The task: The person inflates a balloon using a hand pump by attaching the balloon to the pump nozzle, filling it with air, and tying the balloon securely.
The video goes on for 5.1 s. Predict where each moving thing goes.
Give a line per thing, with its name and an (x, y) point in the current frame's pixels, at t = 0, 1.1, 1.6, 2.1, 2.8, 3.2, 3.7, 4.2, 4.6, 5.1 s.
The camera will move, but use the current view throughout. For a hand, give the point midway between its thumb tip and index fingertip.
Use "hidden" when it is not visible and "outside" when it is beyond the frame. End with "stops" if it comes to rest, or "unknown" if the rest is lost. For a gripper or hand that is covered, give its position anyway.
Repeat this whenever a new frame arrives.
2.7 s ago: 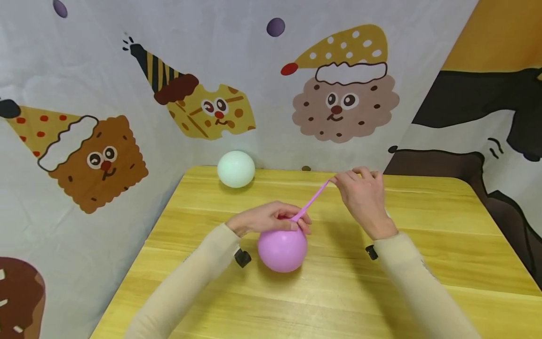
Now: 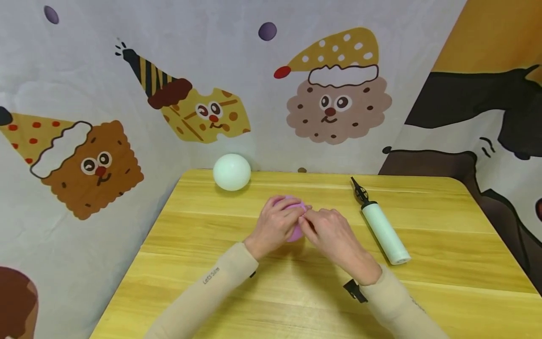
pink balloon: (290, 219) (296, 254) (295, 255) (294, 253) (294, 255) (300, 248) (300, 247) (299, 247) (298, 251) (293, 254)
left hand: (310, 212) (307, 224) (307, 226) (305, 221) (313, 222) (313, 214) (309, 211) (308, 212) (306, 216) (303, 215)
right hand: (307, 226) (307, 220) (307, 222) (306, 220) (319, 222) (320, 217) (317, 222) (320, 214) (317, 217) (312, 220)

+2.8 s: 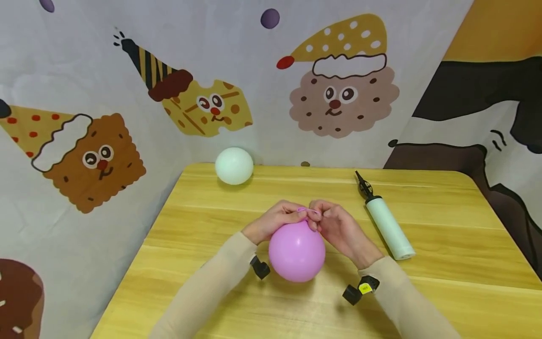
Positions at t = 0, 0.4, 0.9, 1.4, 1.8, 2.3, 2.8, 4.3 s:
pink balloon: (296, 251) (303, 244) (303, 243) (302, 243) (300, 247) (296, 250) (288, 252) (297, 252)
left hand: (317, 218) (316, 210) (312, 206) (311, 208) (309, 211) (306, 211) (310, 213) (309, 216)
right hand: (322, 218) (323, 213) (321, 217) (323, 210) (320, 213) (315, 216) (314, 220) (310, 220)

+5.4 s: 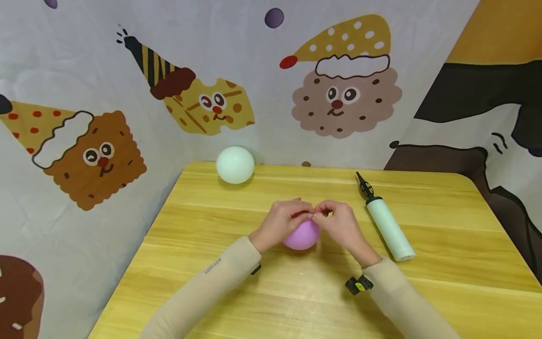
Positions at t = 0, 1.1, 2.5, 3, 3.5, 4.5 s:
pink balloon: (301, 230) (298, 223) (297, 224) (310, 222) (306, 213) (284, 177)
left hand: (316, 215) (312, 218) (300, 215) (292, 207) (285, 197) (261, 197)
right hand: (316, 216) (313, 217) (306, 215) (316, 217) (315, 211) (287, 177)

